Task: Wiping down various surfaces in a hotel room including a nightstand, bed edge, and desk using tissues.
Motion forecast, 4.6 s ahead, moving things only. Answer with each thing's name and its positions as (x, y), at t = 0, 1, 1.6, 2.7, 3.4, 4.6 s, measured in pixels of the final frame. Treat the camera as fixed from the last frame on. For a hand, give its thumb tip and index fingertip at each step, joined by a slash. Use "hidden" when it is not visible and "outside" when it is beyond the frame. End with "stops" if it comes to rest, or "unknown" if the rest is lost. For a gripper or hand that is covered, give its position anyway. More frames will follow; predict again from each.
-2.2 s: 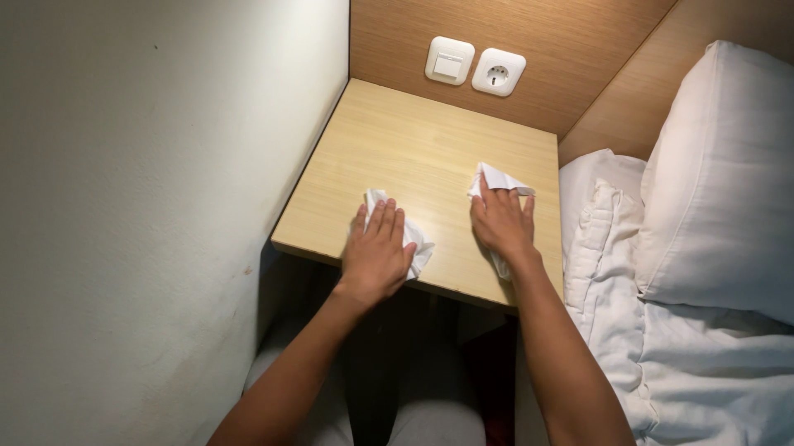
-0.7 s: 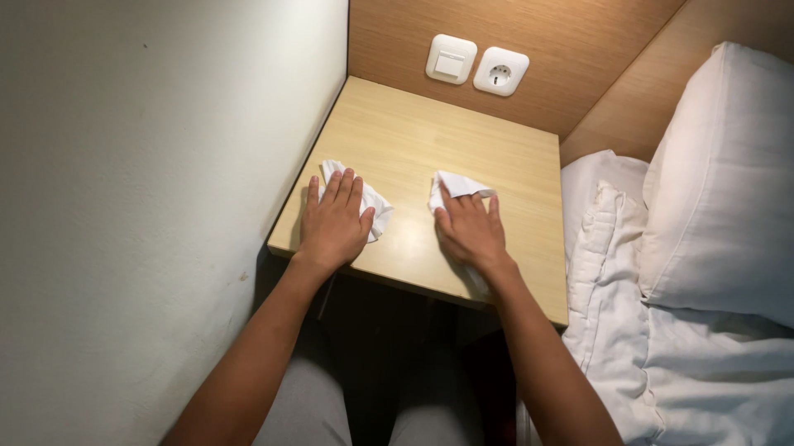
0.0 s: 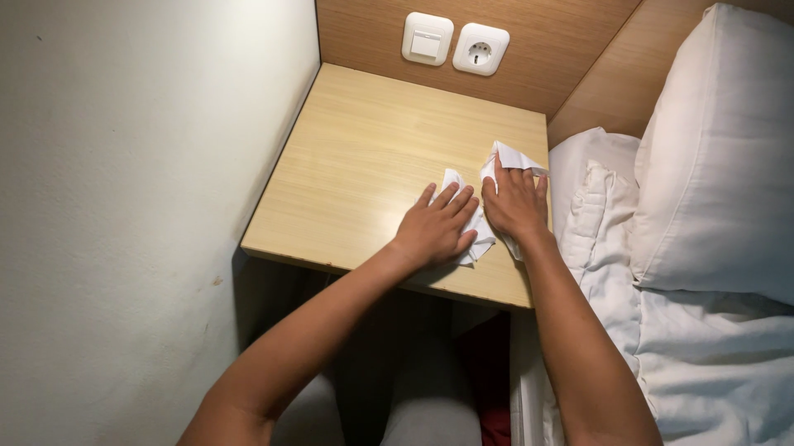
crumpled white tissue: (462, 219) (368, 186) (365, 162) (395, 202) (391, 183) (379, 148)
folded white tissue: (511, 172) (425, 188) (474, 184) (496, 185) (487, 179) (508, 168)
left hand: (474, 232)/(473, 197) (382, 195)/(372, 164) (378, 171)/(369, 144) (408, 213)/(400, 178) (403, 193)/(391, 162) (391, 150)/(379, 126)
right hand: (487, 180)/(501, 155) (410, 208)/(410, 176) (455, 196)/(459, 169) (472, 192)/(484, 164) (465, 187)/(476, 161) (485, 172)/(497, 155)

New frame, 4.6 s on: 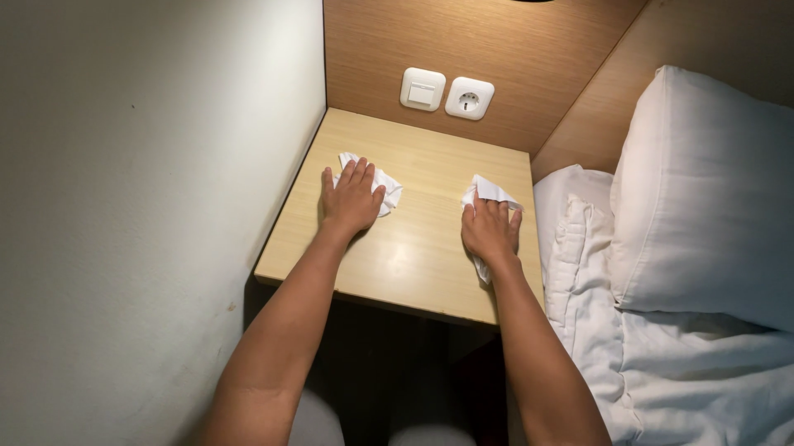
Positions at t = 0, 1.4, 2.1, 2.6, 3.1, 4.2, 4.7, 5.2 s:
crumpled white tissue: (368, 185) (364, 220) (362, 221) (364, 220) (364, 218) (368, 220) stops
folded white tissue: (489, 203) (454, 197) (437, 196) (437, 222) (441, 203) (457, 211) (444, 206) (445, 209)
left hand: (380, 187)/(369, 165) (377, 227)/(363, 198) (378, 228)/(361, 200) (377, 228)/(363, 200) (376, 227)/(367, 201) (381, 229)/(371, 201) stops
right hand: (468, 207)/(478, 191) (435, 202)/(447, 181) (417, 200)/(430, 177) (414, 235)/(425, 208) (419, 212)/(432, 188) (436, 217)/(447, 195) (425, 212)/(436, 196) (426, 216)/(438, 196)

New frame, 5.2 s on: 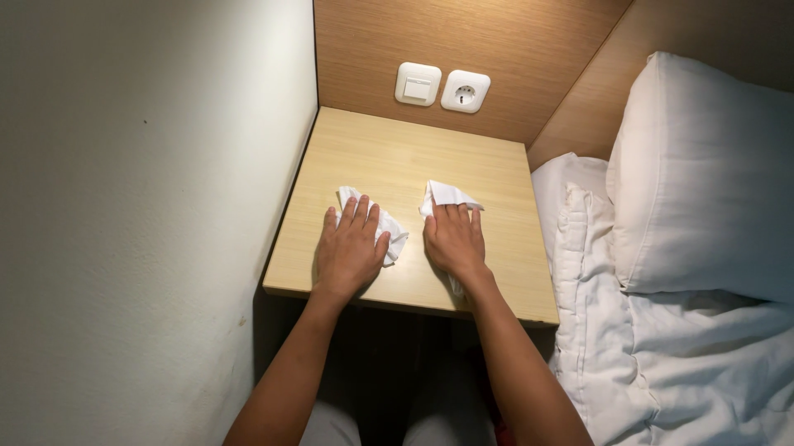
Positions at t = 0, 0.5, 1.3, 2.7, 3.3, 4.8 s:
crumpled white tissue: (372, 224) (371, 225) (406, 245) (415, 214) (404, 243) (376, 195)
folded white tissue: (449, 208) (458, 203) (463, 217) (473, 207) (469, 239) (509, 199)
left hand: (387, 233)/(373, 204) (386, 235)/(371, 206) (420, 257)/(415, 225) (426, 221)/(419, 194) (414, 252)/(409, 221) (387, 201)/(379, 177)
right hand: (430, 217)/(439, 194) (438, 211)/(447, 188) (441, 228)/(452, 201) (449, 213)/(461, 189) (444, 250)/(456, 220) (484, 202)/(499, 182)

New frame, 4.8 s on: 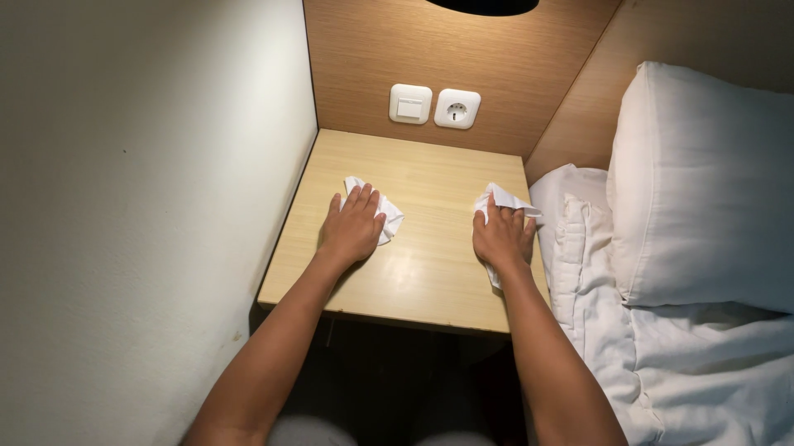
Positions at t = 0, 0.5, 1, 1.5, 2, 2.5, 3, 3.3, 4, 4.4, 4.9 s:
crumpled white tissue: (371, 209) (404, 258) (419, 218) (410, 243) (399, 259) (401, 229) (395, 273) (389, 242) (386, 220) (378, 262) (380, 254)
folded white tissue: (504, 211) (498, 218) (483, 238) (486, 215) (482, 201) (477, 233) (473, 238) (475, 240) (477, 241) (476, 241) (479, 233)
left hand: (381, 215)/(374, 193) (414, 266)/(409, 237) (430, 223)/(426, 199) (420, 251)/(417, 224) (409, 266)/(405, 237) (412, 236)/(406, 212) (407, 281)/(398, 250) (401, 246)/(394, 221) (398, 229)/(389, 203) (389, 271)/(384, 240) (392, 262)/(384, 232)
right hand: (478, 214)/(494, 194) (477, 223)/(486, 201) (464, 250)/(471, 223) (463, 221)/(473, 197) (461, 209)/(472, 186) (454, 242)/(466, 214) (451, 248)/(464, 220) (452, 250)/(466, 223) (454, 251)/(468, 222) (452, 251)/(465, 224) (455, 241)/(468, 213)

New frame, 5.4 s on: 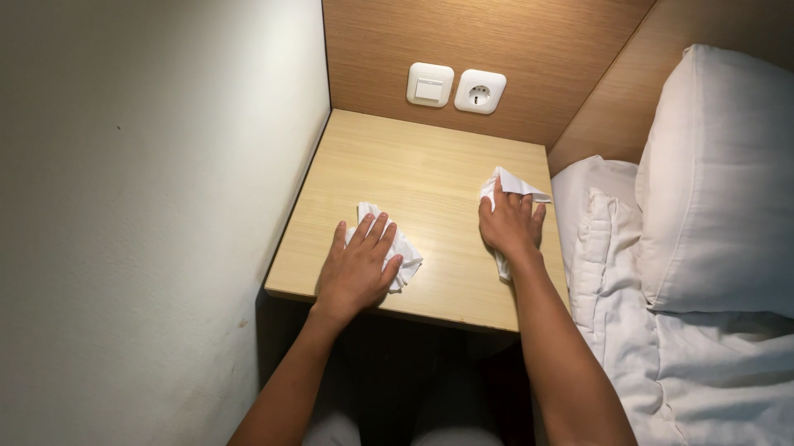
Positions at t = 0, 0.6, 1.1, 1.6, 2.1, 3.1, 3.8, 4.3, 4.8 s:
crumpled white tissue: (386, 247) (384, 246) (385, 243) (386, 181) (391, 193) (393, 192) (390, 171) (389, 173) (385, 186)
folded white tissue: (511, 197) (516, 177) (496, 204) (485, 227) stops
left hand: (399, 257)/(390, 225) (397, 255)/(389, 222) (395, 251)/(390, 220) (398, 185)/(390, 162) (401, 202)/(391, 175) (405, 200)/(396, 173) (399, 175)/(393, 153) (401, 181)/(391, 157) (397, 196)/(388, 169)
right hand: (485, 199)/(502, 178) (492, 180)/(507, 161) (473, 210)/(487, 185) (461, 239)/(472, 211) stops

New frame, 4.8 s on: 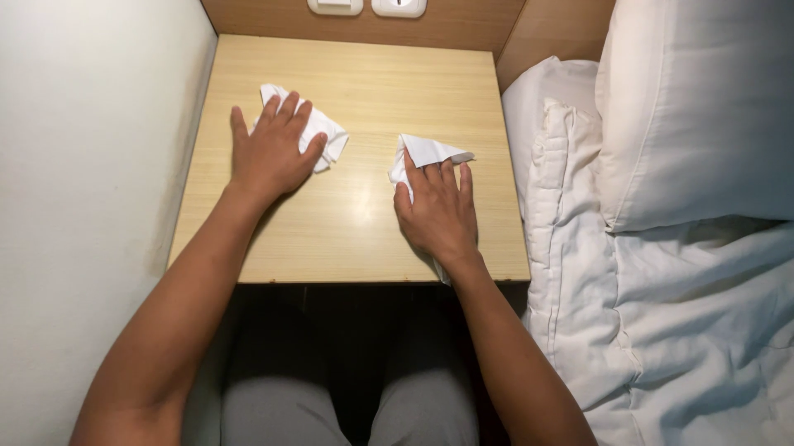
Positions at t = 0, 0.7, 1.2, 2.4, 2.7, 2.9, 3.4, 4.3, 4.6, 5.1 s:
crumpled white tissue: (303, 126) (292, 115) (295, 183) (300, 135) (303, 163) (300, 153) (307, 153) (315, 182) stops
folded white tissue: (427, 166) (427, 171) (429, 171) (424, 140) (424, 153) (424, 146) (428, 144) (431, 162) (432, 164) (437, 174)
left hand: (319, 137)/(303, 104) (309, 122)/(292, 92) (313, 193)/(294, 156) (317, 143)/(301, 111) (319, 172)/(300, 137) (317, 158)/(301, 126) (322, 160)/(304, 129) (330, 192)/(317, 155) stops
right hand: (401, 187)/(413, 149) (400, 187)/(413, 149) (399, 188)/(412, 150) (397, 153)/(411, 121) (397, 169)/(411, 133) (395, 164)/(410, 129) (399, 157)/(416, 127) (401, 175)/(418, 138) (404, 177)/(421, 141) (408, 190)/(425, 154)

